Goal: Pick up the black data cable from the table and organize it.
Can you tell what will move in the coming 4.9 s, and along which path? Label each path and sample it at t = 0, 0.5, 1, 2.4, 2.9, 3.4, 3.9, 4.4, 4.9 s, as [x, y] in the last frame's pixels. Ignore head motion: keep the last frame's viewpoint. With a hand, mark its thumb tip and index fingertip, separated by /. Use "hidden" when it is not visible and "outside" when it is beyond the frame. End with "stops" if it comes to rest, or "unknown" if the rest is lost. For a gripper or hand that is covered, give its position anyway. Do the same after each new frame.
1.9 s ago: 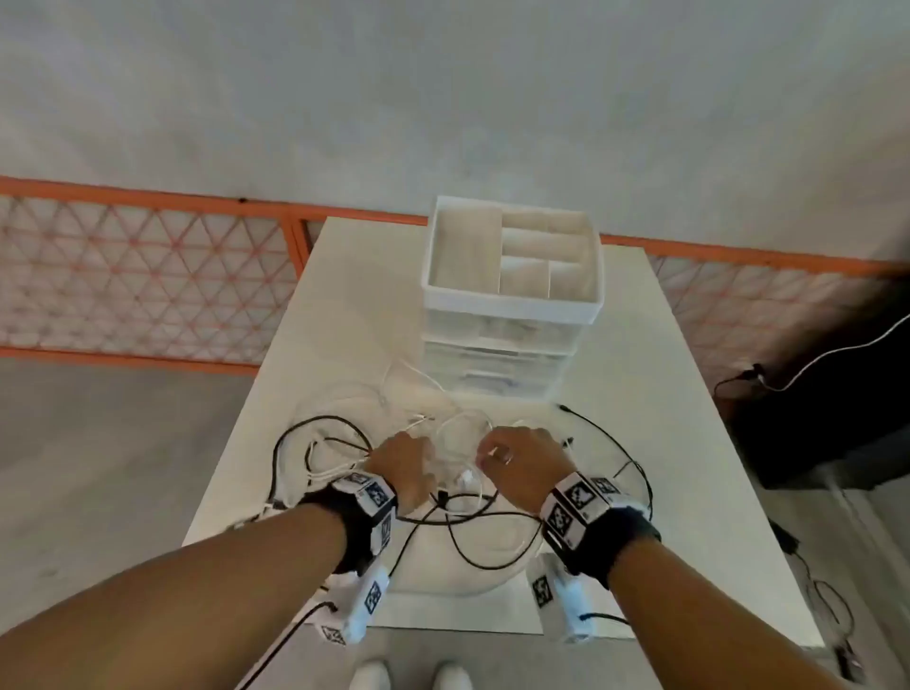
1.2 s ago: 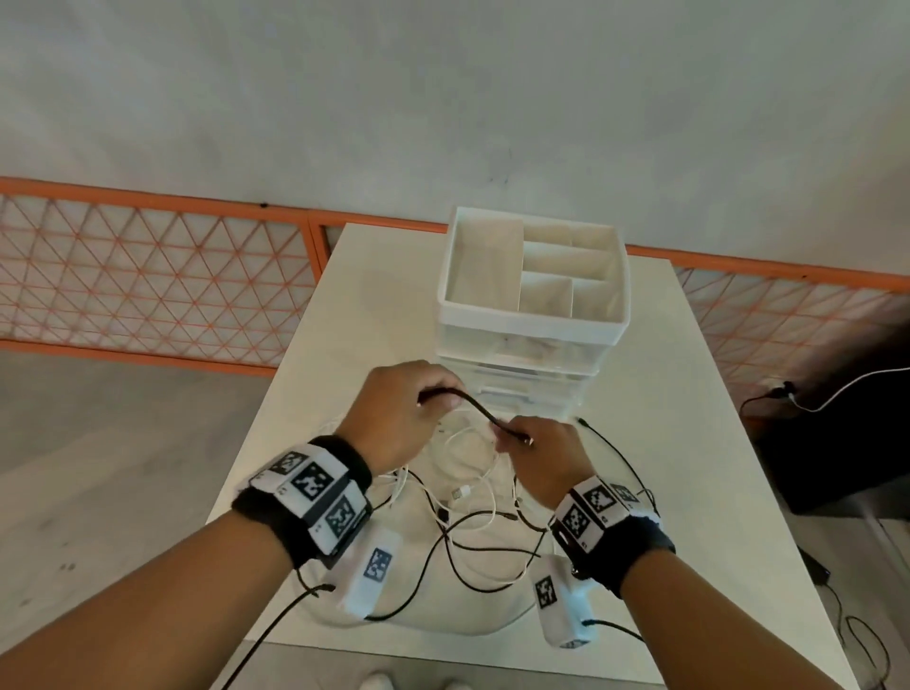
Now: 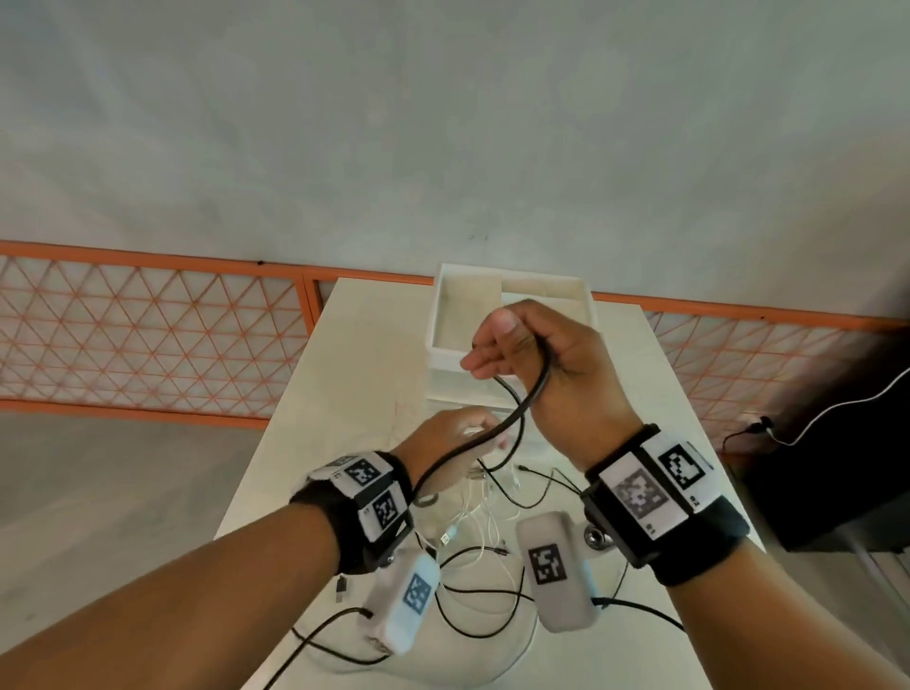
bunch of black and white data cables: [483, 455] [472, 446] [429, 473] [515, 463] [486, 476] [460, 497] [447, 533] [446, 490] [508, 485]
left hand: [508, 435]/[507, 442] [443, 328]/[444, 354] [361, 276]/[377, 296] [537, 460]/[517, 394] [395, 521]/[389, 504] [427, 435]/[443, 449] [377, 512]/[383, 549] [381, 441]/[389, 460] [531, 445]/[514, 419]
right hand: [501, 311]/[480, 341] [553, 383]/[552, 382] [470, 484]/[456, 434] [582, 329]/[563, 376] [659, 347]/[661, 344] [557, 481]/[543, 410] [562, 495]/[565, 423] [498, 540]/[494, 541] [547, 334]/[529, 353]

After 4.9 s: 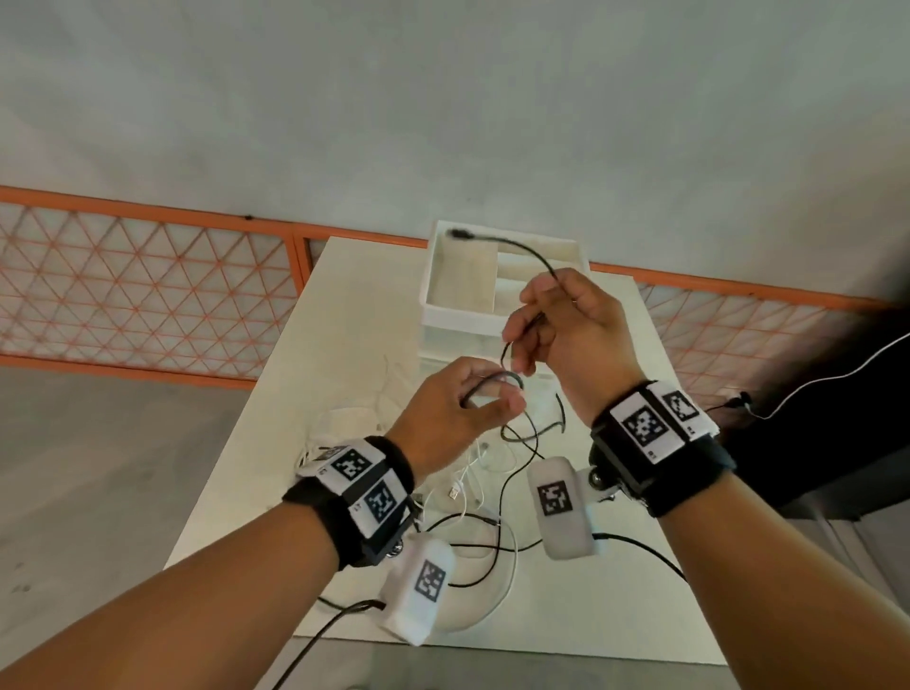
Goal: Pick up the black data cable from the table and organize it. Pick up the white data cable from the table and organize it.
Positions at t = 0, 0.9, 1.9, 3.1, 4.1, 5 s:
bunch of black and white data cables: [498, 434] [459, 451] [440, 459] [437, 464] [416, 451] [476, 462]
left hand: [521, 397]/[506, 373] [432, 425]/[431, 450] [409, 432]/[401, 454] [380, 418]/[389, 431] [382, 398]/[377, 413] [426, 446]/[415, 468]
right hand: [543, 287]/[524, 305] [675, 322]/[653, 319] [613, 321]/[605, 323] [580, 408]/[598, 358] [418, 566]/[444, 547] [660, 317]/[641, 323]

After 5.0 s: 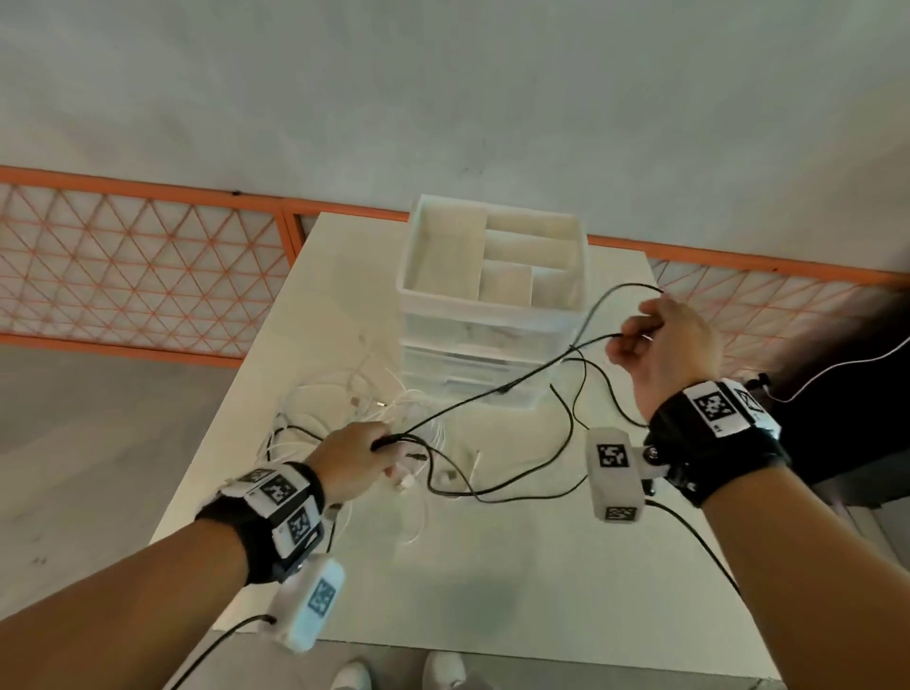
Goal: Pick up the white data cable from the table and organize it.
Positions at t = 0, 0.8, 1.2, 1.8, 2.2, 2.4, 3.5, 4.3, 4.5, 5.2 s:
bunch of black and white data cables: [455, 462] [460, 418] [427, 455] [405, 424] [402, 426] [426, 394] [431, 439] [429, 432] [430, 422] [462, 411]
left hand: [405, 443]/[393, 466] [438, 369]/[447, 396] [414, 431]/[401, 459] [373, 369]/[371, 376] [389, 392]/[368, 393] [413, 365]/[400, 377] [366, 385]/[338, 418] [385, 357]/[364, 394] [411, 354]/[412, 397] [396, 415]/[395, 432]
right hand: [664, 304]/[642, 311] [485, 368]/[483, 330] [521, 331]/[506, 347] [426, 519]/[420, 493] [426, 387]/[419, 397] [475, 277]/[467, 295] [600, 286]/[591, 284] [567, 430]/[552, 376] [437, 413]/[437, 356] [586, 357]/[597, 322]

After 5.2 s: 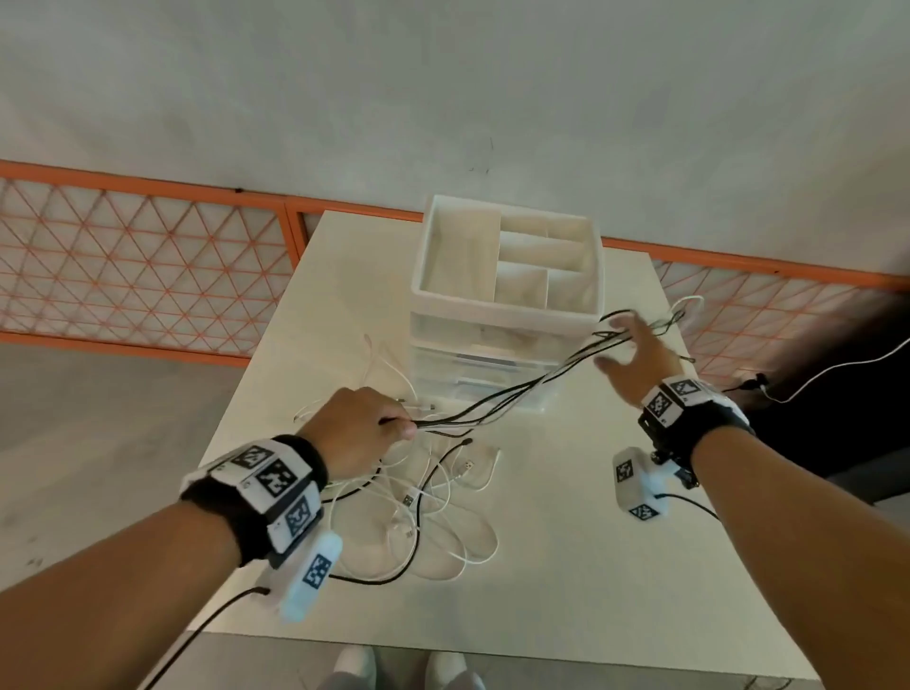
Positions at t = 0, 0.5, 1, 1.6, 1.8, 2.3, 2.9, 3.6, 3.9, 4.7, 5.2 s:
bunch of black and white data cables: [476, 413] [451, 420] [448, 412] [435, 402] [428, 401] [474, 425] [450, 395] [450, 422] [442, 397] [415, 410] [397, 410]
left hand: [413, 417]/[411, 434] [409, 384]/[405, 405] [431, 393]/[416, 405] [357, 369]/[356, 374] [355, 354]/[336, 373] [427, 412]/[425, 417] [440, 362]/[421, 378] [396, 383]/[384, 410] [397, 353]/[391, 370] [389, 379]/[380, 394] [403, 372]/[404, 391]
right hand: [599, 359]/[610, 324] [436, 569]/[443, 539] [462, 380]/[478, 398] [539, 328]/[541, 352] [528, 325]/[521, 356] [639, 241]/[612, 255] [547, 359]/[594, 285] [589, 303]/[594, 347] [634, 249]/[644, 268] [445, 376]/[442, 369] [403, 405]/[406, 402]

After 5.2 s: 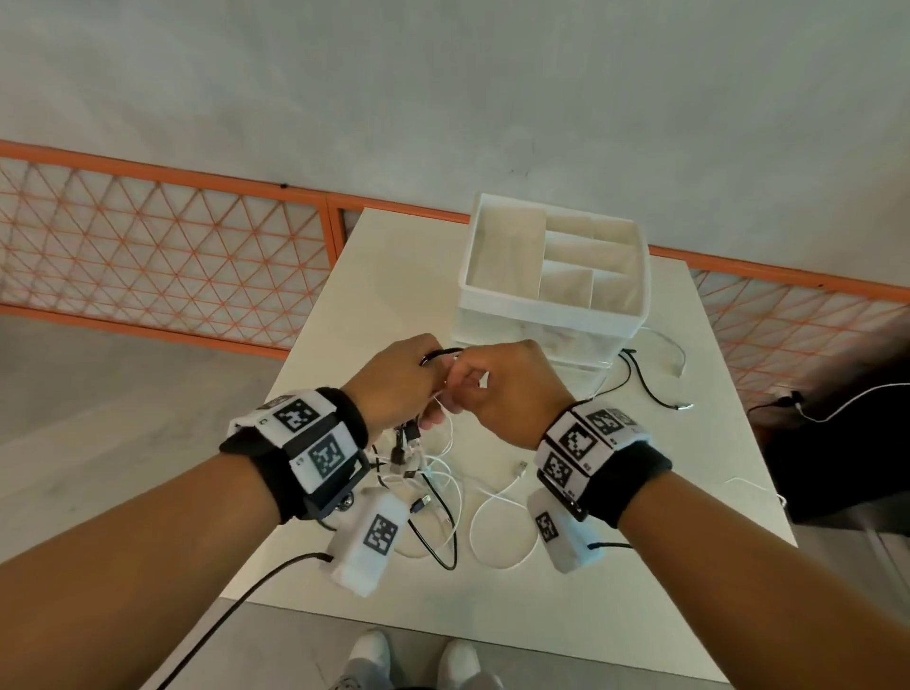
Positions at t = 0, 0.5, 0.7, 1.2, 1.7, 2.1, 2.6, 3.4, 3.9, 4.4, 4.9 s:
bunch of black and white data cables: [444, 398] [464, 406] [474, 417] [480, 414] [472, 387] [513, 380] [494, 365] [498, 398] [495, 403] [459, 387] [483, 397]
left hand: [452, 361]/[450, 379] [412, 346]/[396, 378] [433, 363]/[419, 390] [435, 362]/[430, 386] [458, 341]/[456, 360] [543, 373]/[519, 372] [478, 324]/[473, 332] [456, 327]/[424, 350] [453, 344]/[448, 374] [473, 385]/[453, 386] [421, 362]/[407, 382]
right hand: [449, 393]/[452, 390] [649, 378]/[646, 384] [684, 293]/[699, 278] [534, 496]/[533, 491] [496, 397]/[497, 405] [533, 318]/[531, 323] [589, 429]/[576, 442] [733, 273]/[715, 289] [544, 465]/[538, 473] [477, 397]/[463, 406] [686, 280]/[665, 276]

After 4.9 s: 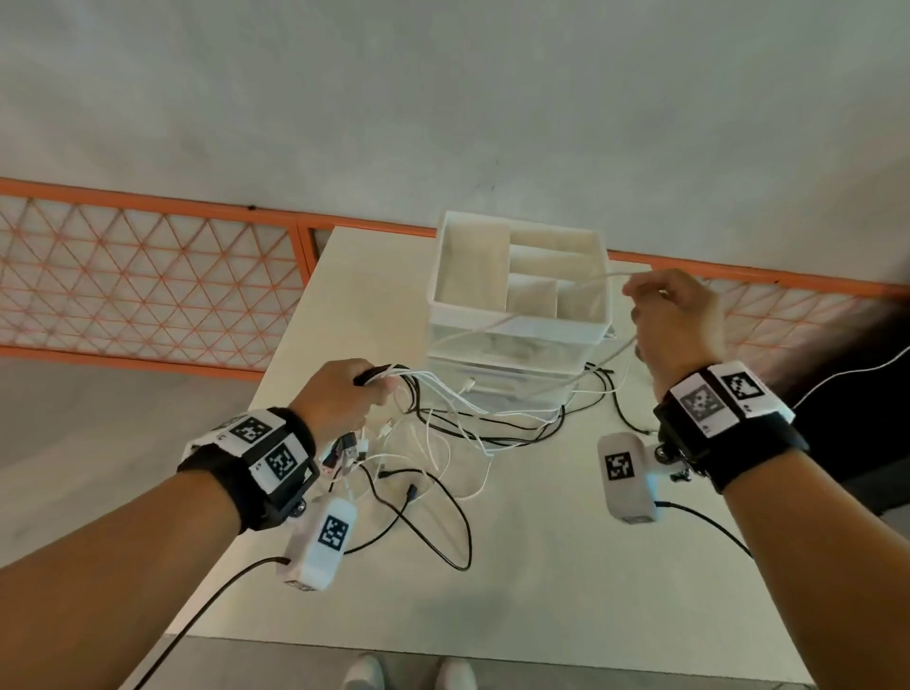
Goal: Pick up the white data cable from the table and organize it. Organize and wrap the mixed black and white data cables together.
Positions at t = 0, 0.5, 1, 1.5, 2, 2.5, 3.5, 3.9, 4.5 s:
bunch of black and white data cables: [455, 413] [462, 404] [479, 412] [471, 409] [461, 414] [460, 416] [468, 416] [456, 395] [480, 400]
left hand: [393, 381]/[380, 402] [382, 374]/[389, 376] [432, 357]/[412, 386] [430, 354]/[404, 388] [457, 378]/[453, 397] [423, 385]/[408, 410] [406, 375]/[383, 405] [427, 361]/[408, 381] [413, 359]/[400, 373]
right hand: [641, 289]/[620, 286] [625, 348]/[623, 371] [608, 274]/[607, 263] [616, 379]/[602, 368] [466, 445]/[454, 372] [556, 390]/[545, 359] [487, 494]/[487, 469] [430, 425]/[435, 445] [617, 274]/[625, 304]

